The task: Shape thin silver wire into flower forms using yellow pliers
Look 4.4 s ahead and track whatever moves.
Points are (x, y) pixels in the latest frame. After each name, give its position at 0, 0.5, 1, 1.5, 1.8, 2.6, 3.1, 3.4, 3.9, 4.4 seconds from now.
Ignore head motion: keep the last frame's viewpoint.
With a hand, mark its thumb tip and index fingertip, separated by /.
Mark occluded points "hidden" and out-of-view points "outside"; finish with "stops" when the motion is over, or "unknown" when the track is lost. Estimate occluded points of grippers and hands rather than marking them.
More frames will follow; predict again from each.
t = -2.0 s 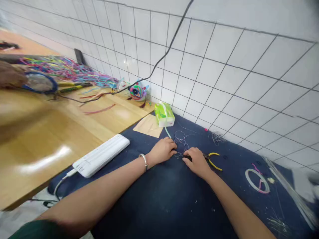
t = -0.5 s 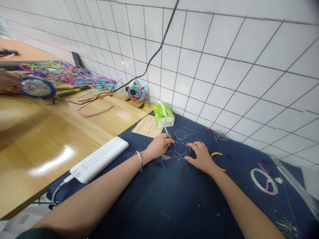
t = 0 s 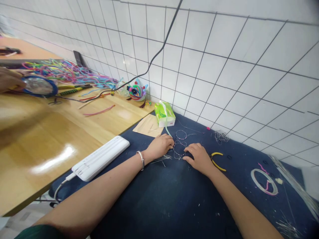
left hand: (173, 147)/(173, 147) (171, 146)/(174, 146) (172, 148)/(172, 149) (170, 145)/(179, 144) (171, 146)/(178, 145) (176, 154)/(182, 145) (174, 147)/(177, 142) (175, 154)/(176, 149) (171, 151)/(177, 148) (171, 150)/(180, 148)
right hand: (185, 157)/(185, 152) (185, 158)/(185, 151) (182, 159)/(184, 152) (183, 158)/(184, 152) (183, 159)/(184, 153) (190, 151)/(187, 146) (190, 154)/(188, 149) stops

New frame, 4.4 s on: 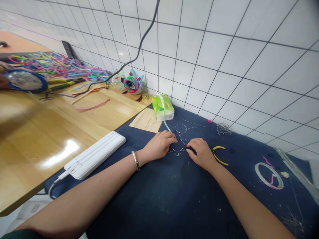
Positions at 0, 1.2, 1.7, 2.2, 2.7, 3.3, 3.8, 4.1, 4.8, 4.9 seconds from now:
left hand: (169, 145)/(179, 143) (174, 150)/(182, 152) (174, 150)/(182, 152) (173, 150)/(182, 153) (172, 150)/(182, 152) (174, 150)/(179, 143) (173, 150)/(177, 146) (173, 153)/(177, 145) unknown
right hand: (189, 150)/(188, 147) (185, 153)/(185, 143) (185, 153)/(186, 146) (186, 151)/(186, 144) (187, 152)/(187, 144) (186, 151)/(182, 141) (187, 150)/(183, 142) (187, 150)/(183, 142) (188, 154)/(184, 144) (187, 156)/(182, 149)

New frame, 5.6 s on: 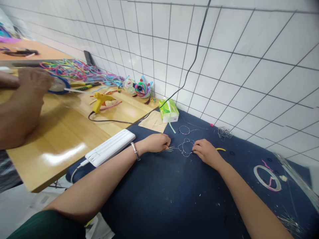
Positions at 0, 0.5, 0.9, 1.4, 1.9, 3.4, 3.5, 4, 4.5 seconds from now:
silver wire flower: (186, 147) (188, 142) (170, 133) (169, 134) stops
left hand: (167, 147)/(167, 148) (168, 147)/(166, 148) (165, 131)/(164, 136) (164, 131)/(164, 132) (161, 134)/(172, 131) (163, 133)/(169, 132) (163, 131)/(169, 130) (164, 136)/(169, 131) (161, 131)/(166, 124)
right hand: (196, 151)/(194, 151) (197, 147)/(195, 148) (178, 137)/(176, 138) (176, 138)/(174, 136) (176, 140)/(177, 135) (179, 137)/(178, 133) (178, 136)/(177, 132) (175, 140)/(173, 135) (176, 141)/(174, 133)

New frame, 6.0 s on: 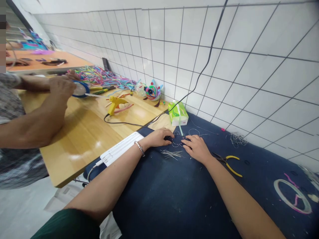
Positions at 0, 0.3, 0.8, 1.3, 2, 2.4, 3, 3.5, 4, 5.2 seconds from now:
left hand: (171, 143)/(176, 138) (172, 142)/(175, 140) (171, 140)/(174, 140) (173, 142)/(178, 138) (176, 145)/(178, 143) (178, 145)/(178, 145) (176, 144)/(176, 144) (174, 142)/(176, 142) (174, 140)/(177, 140) (174, 144)/(174, 144)
right hand: (186, 146)/(182, 141) (183, 147)/(178, 143) (183, 147)/(179, 144) (182, 146)/(180, 142) (184, 147)/(184, 144) (185, 145)/(186, 146) (184, 146)/(185, 147) (184, 147)/(185, 150) (185, 147)/(185, 150) (189, 145)/(189, 147)

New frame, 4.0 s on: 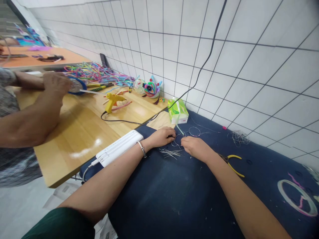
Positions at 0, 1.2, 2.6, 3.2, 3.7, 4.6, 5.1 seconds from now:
silver wire flower: (177, 141) (179, 141) (183, 140) (182, 143) (183, 141) stops
left hand: (174, 139)/(176, 139) (174, 142)/(174, 142) (178, 142)/(177, 139) stops
right hand: (185, 146)/(185, 149) (189, 144)/(189, 146) (190, 146)/(192, 141) (187, 145)/(192, 144) (189, 144)/(189, 136) (189, 146)/(190, 140) (194, 141)/(192, 138)

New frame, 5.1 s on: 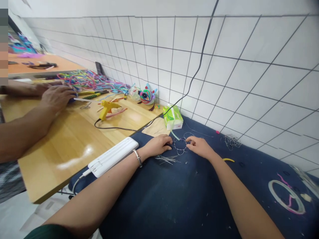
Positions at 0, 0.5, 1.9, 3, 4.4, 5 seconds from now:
silver wire flower: (180, 147) (178, 149) (174, 144) (171, 145) (171, 148) (170, 148)
left hand: (172, 148)/(172, 145) (172, 147)/(172, 142) (170, 135)/(170, 141) (167, 137)/(171, 133) (163, 150)/(168, 142) (164, 146)/(169, 143)
right hand: (188, 146)/(186, 143) (187, 149)/(185, 150) (179, 136)/(176, 134) (179, 148)/(178, 141) (182, 155)/(177, 150) (179, 159)/(175, 153)

